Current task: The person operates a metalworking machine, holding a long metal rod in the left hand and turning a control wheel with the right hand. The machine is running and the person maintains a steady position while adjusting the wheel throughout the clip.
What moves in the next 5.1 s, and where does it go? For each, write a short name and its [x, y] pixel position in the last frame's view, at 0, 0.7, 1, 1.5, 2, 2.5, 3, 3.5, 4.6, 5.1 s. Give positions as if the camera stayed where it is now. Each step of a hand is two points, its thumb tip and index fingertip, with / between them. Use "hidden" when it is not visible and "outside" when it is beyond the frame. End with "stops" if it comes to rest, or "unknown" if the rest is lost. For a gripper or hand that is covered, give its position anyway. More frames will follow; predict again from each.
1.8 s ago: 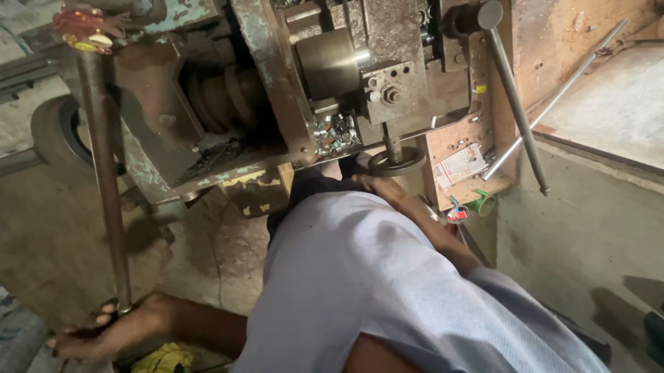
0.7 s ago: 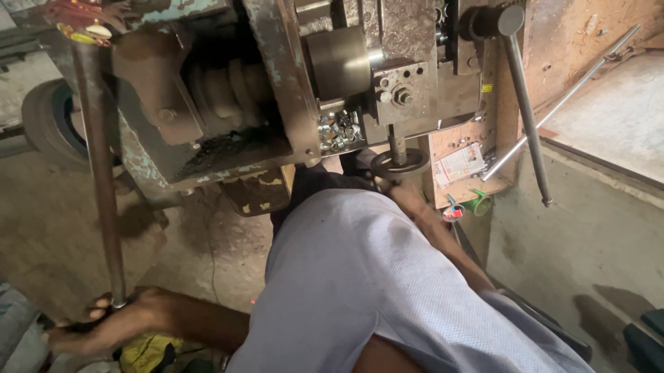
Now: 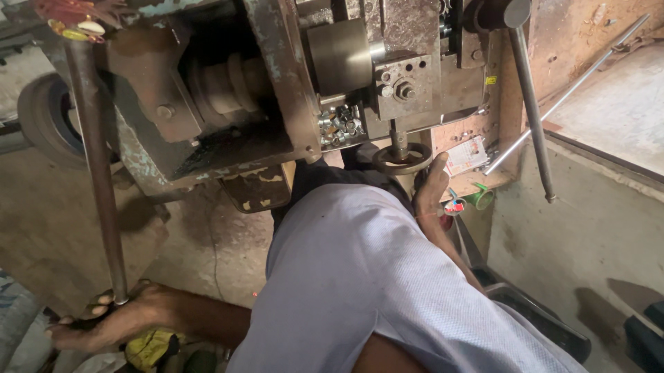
long brown metal lever rod: [100, 173] [98, 174] [97, 154] [102, 163] [103, 168] [100, 165] [100, 170] [108, 164] stops
left hand: [57, 335]/[77, 310] [56, 337]/[77, 310] [43, 322]/[54, 299] [78, 334]/[45, 335] [49, 341]/[76, 315] [46, 339]/[73, 311] [61, 330]/[62, 312] [62, 342]/[44, 318] [61, 346]/[51, 315] [66, 350]/[72, 310]
right hand: [447, 155]/[419, 174] [433, 154]/[414, 161] [376, 165]/[380, 161] [390, 165]/[390, 156] [373, 179]/[373, 178] [391, 172]/[387, 169] [442, 149]/[422, 175] [419, 167]/[413, 165] [382, 179]/[383, 184] [444, 147]/[420, 167]

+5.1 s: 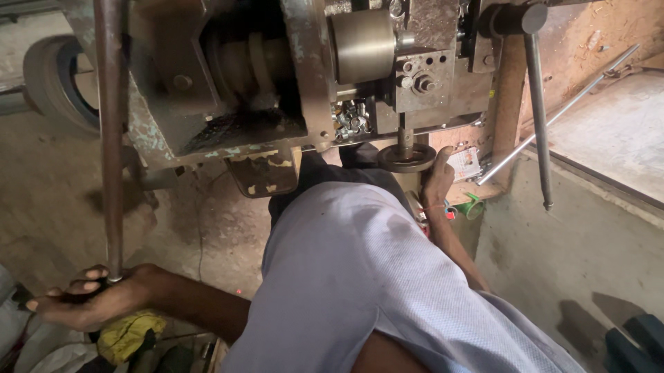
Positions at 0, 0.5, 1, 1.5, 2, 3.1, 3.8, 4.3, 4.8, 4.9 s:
left hand: [56, 325]/[63, 284] [41, 318]/[39, 293] [99, 281]/[54, 304] [35, 313]/[59, 288] [36, 323]/[56, 284] [91, 298]/[49, 305] [35, 319]/[66, 289] [33, 320]/[63, 288] [37, 320]/[56, 283] [40, 320]/[61, 285]
right hand: [450, 145]/[424, 165] [412, 158]/[405, 158] [393, 166]/[388, 155] [384, 166]/[384, 159] [447, 146]/[417, 149] [398, 164]/[398, 151] [394, 171]/[386, 172] [446, 144]/[419, 163] [419, 155]/[410, 157] [422, 169]/[413, 177]

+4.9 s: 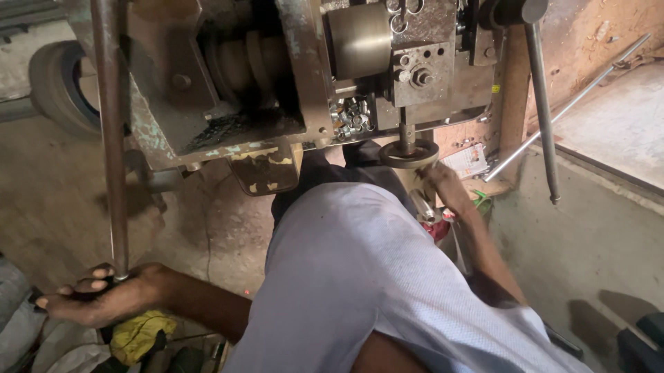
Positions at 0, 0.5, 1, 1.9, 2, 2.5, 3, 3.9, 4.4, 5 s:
left hand: [52, 317]/[71, 283] [62, 293]/[66, 280] [46, 311]/[65, 281] [49, 309]/[70, 279] [50, 311]/[73, 280] [106, 280]/[56, 301] [47, 311]/[74, 283] [54, 311]/[83, 284] [60, 308]/[79, 282] [48, 312]/[80, 285]
right hand: [426, 166]/[418, 175] [385, 162]/[385, 156] [397, 165]/[394, 169] [379, 157]/[384, 153] [415, 152]/[410, 147] [397, 158]/[392, 153] [387, 166]/[387, 156] [394, 162]/[396, 157] [379, 171]/[385, 171] [426, 155]/[419, 143]

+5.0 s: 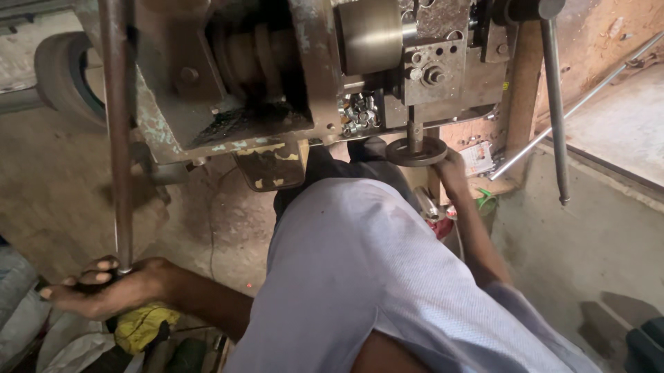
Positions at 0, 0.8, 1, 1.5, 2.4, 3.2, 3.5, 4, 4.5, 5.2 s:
left hand: [49, 306]/[82, 279] [49, 306]/[84, 278] [52, 304]/[80, 277] [52, 303]/[75, 276] [50, 305]/[71, 273] [53, 301]/[76, 272] [53, 300]/[80, 278] [51, 302]/[74, 274] [49, 303]/[82, 277] [62, 308]/[71, 273]
right hand: [431, 153]/[424, 140] [463, 137]/[432, 158] [412, 161]/[412, 151] [401, 175]/[397, 183] [413, 154]/[402, 165] [384, 160]/[389, 154] [422, 172]/[415, 174] [386, 162]/[385, 158] [416, 154]/[407, 161] [418, 162]/[421, 152]

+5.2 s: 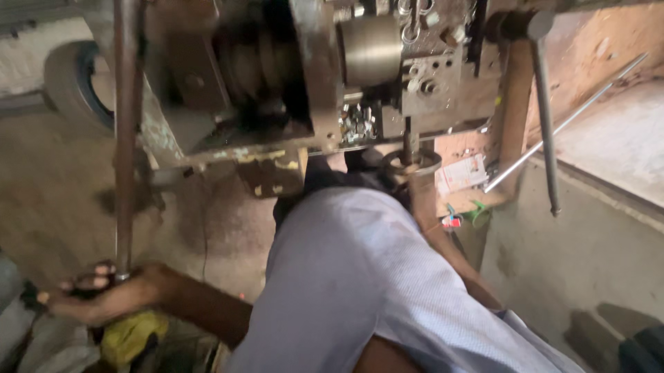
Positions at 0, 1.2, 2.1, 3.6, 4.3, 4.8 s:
left hand: [54, 313]/[65, 278] [44, 309]/[70, 281] [54, 307]/[69, 274] [44, 309]/[71, 279] [48, 314]/[82, 286] [46, 294]/[77, 281]
right hand: [413, 170]/[416, 160] [408, 160]/[408, 151] [421, 163]/[414, 157] [428, 159]/[408, 166] [392, 171]/[396, 162] [382, 180]/[388, 178]

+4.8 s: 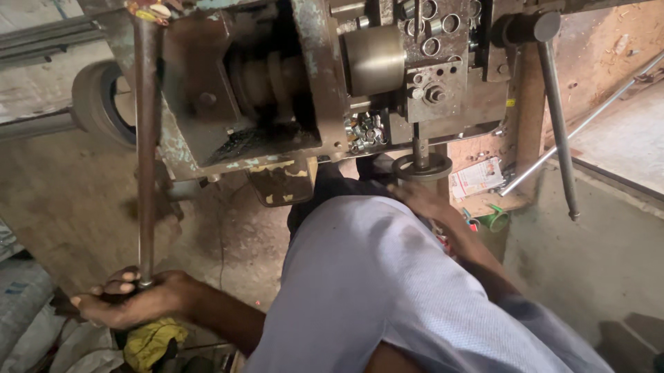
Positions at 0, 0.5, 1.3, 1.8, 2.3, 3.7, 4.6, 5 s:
left hand: [77, 304]/[105, 292] [78, 321]/[105, 292] [72, 316]/[97, 292] [74, 316]/[100, 293] [86, 310]/[105, 294] [71, 320]/[101, 295] [121, 290]/[86, 300] [70, 316]/[99, 286]
right hand: [394, 189]/[400, 187] [410, 189]/[408, 172] [467, 156]/[434, 164] [406, 173]/[408, 167] [397, 188]/[398, 185] [466, 154]/[436, 164] [414, 178]/[398, 169] [425, 181]/[416, 170]

